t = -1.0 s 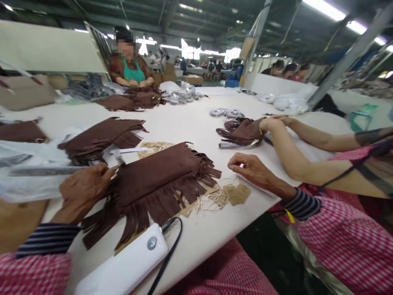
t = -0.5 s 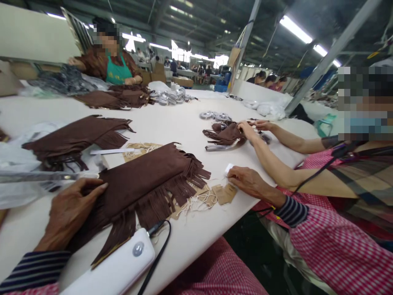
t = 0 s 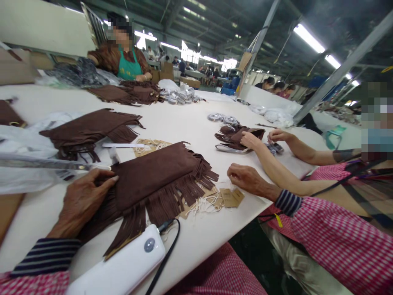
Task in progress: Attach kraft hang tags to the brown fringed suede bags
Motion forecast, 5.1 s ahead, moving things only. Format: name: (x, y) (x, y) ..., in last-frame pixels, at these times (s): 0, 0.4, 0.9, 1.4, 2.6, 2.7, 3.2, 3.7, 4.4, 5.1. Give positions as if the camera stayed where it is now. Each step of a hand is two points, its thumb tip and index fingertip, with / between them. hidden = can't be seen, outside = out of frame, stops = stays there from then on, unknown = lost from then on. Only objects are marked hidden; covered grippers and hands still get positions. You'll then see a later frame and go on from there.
brown fringed suede bag: (150, 179) (153, 177) (154, 177) (155, 176) (158, 177) (161, 176) (163, 175) (162, 176) (159, 176) (152, 177)
kraft hang tag with string: hidden (238, 195) (231, 178) (176, 176) (136, 189) (138, 186) (141, 183) (140, 182) (139, 179) (119, 175)
left hand: (115, 176)/(112, 174) (113, 176)/(108, 175) (111, 174)/(107, 174) (102, 171)/(105, 174) (97, 175)/(97, 183) (94, 178)/(98, 185) (100, 176)/(111, 173) (105, 172)/(111, 171) (109, 167)/(114, 168) (100, 163)/(103, 161)
right hand: (231, 176)/(231, 179) (238, 181)/(233, 181) (225, 160)/(226, 162) (175, 155)/(173, 154) (112, 169)/(115, 172) (116, 167)/(117, 170) (122, 165)/(122, 167) (121, 164)/(122, 165) (118, 162)/(118, 164) (99, 159)/(107, 164)

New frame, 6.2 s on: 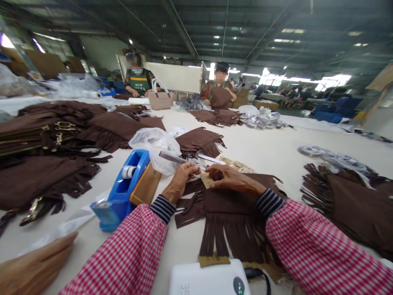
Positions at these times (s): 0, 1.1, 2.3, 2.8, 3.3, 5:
brown fringed suede bag: (235, 201) (234, 198) (251, 193) (221, 133) (134, 123) hidden
kraft hang tag with string: (208, 180) (197, 172) hidden hidden hidden hidden
left hand: (199, 167)/(197, 171) (196, 169)/(200, 165) (226, 176)/(218, 169) unknown
right hand: (210, 183)/(205, 174) (217, 168)/(213, 160) (279, 188)/(285, 189) (274, 113)/(261, 112) (258, 173)/(257, 173) (265, 209)/(257, 207)

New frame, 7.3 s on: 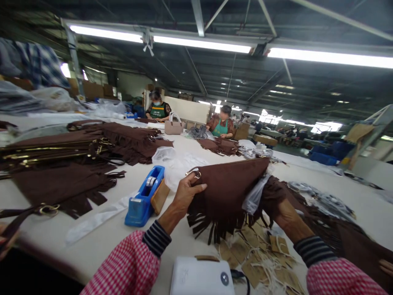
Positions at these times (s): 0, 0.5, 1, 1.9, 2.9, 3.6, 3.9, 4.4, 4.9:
brown fringed suede bag: (230, 187) (225, 183) (258, 170) (236, 205) (234, 209) stops
kraft hang tag with string: (208, 258) (208, 258) (208, 258) (208, 258) (208, 258) (209, 258) (209, 256) (200, 223) (192, 213)
left hand: (208, 186)/(208, 174) (205, 180)/(203, 176) (231, 146)/(244, 162) (208, 202)/(204, 214) (195, 213)/(197, 211) (209, 240)/(215, 243) (215, 248)/(216, 256) (203, 206)/(200, 207) (195, 197)/(193, 197)

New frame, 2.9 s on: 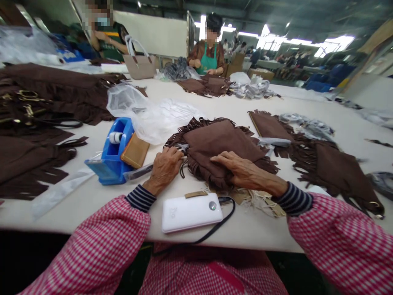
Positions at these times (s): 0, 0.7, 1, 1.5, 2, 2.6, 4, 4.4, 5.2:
kraft hang tag with string: (196, 194) (197, 194) (197, 193) (183, 170) (172, 161) (176, 163) (207, 175) (206, 172) (205, 170)
left hand: (181, 160)/(183, 158) (196, 181)/(202, 182) (202, 186)/(204, 191) (184, 152)/(182, 154) (172, 144)/(171, 145) (187, 165)/(186, 158) (182, 149)/(183, 146) stops
right hand: (230, 174)/(211, 164) (217, 181)/(212, 185) (215, 183)/(207, 184) (200, 164)/(196, 159) (174, 175)/(181, 180) (203, 149)/(205, 156) (195, 148)/(192, 151) (195, 145)/(191, 149) (193, 146)/(190, 149)

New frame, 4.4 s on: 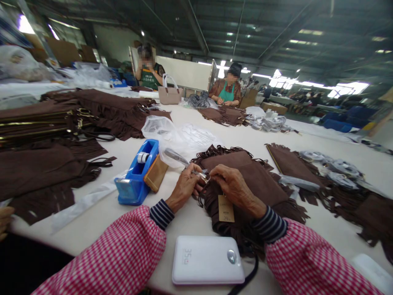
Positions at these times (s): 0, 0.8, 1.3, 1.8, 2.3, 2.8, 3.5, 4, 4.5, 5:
kraft hang tag with string: (226, 209) (225, 207) (225, 207) (224, 207) (214, 204) (211, 201) (210, 197) (203, 196) (199, 201) (205, 175)
left hand: (203, 176)/(201, 173) (203, 178)/(201, 173) (204, 180)/(201, 173) (204, 186)/(200, 172) (199, 175)/(193, 164) (208, 184)/(208, 184) (203, 174)/(203, 172) (202, 177)/(202, 165) (202, 176)/(202, 165) (207, 173)/(203, 162)
right hand: (215, 176)/(211, 179) (213, 176)/(210, 180) (214, 179)/(210, 182) (211, 181)/(206, 182) (203, 180)/(201, 182) (206, 178)/(203, 177) (217, 183)/(213, 176) (212, 186)/(210, 191) (201, 203)/(199, 201) (210, 178)/(209, 180)

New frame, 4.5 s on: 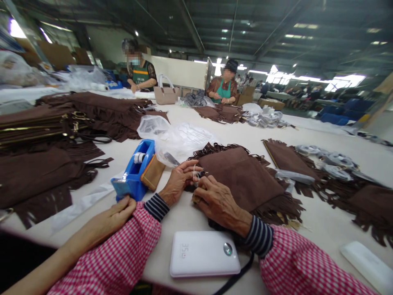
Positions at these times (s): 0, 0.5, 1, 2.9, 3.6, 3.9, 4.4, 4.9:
kraft hang tag with string: (196, 197) (201, 173) (192, 179) hidden hidden hidden hidden hidden
brown fringed suede bag: (215, 155) (215, 155) (215, 155) (215, 155) (224, 166) (227, 156) (230, 129) (244, 148)
left hand: (199, 173)/(198, 163) (203, 170)/(200, 159) (196, 172)/(201, 160) (193, 131)/(190, 129) (208, 186)/(219, 174) (207, 161)/(210, 145) (208, 88)/(195, 94) (215, 114)/(209, 104)
right hand: (198, 199)/(196, 198) (206, 175)/(205, 177) (228, 178)/(226, 175) (246, 136)/(246, 138) (251, 162)/(251, 159) (258, 145)/(255, 144) (305, 127)/(296, 115) (341, 107)/(360, 119)

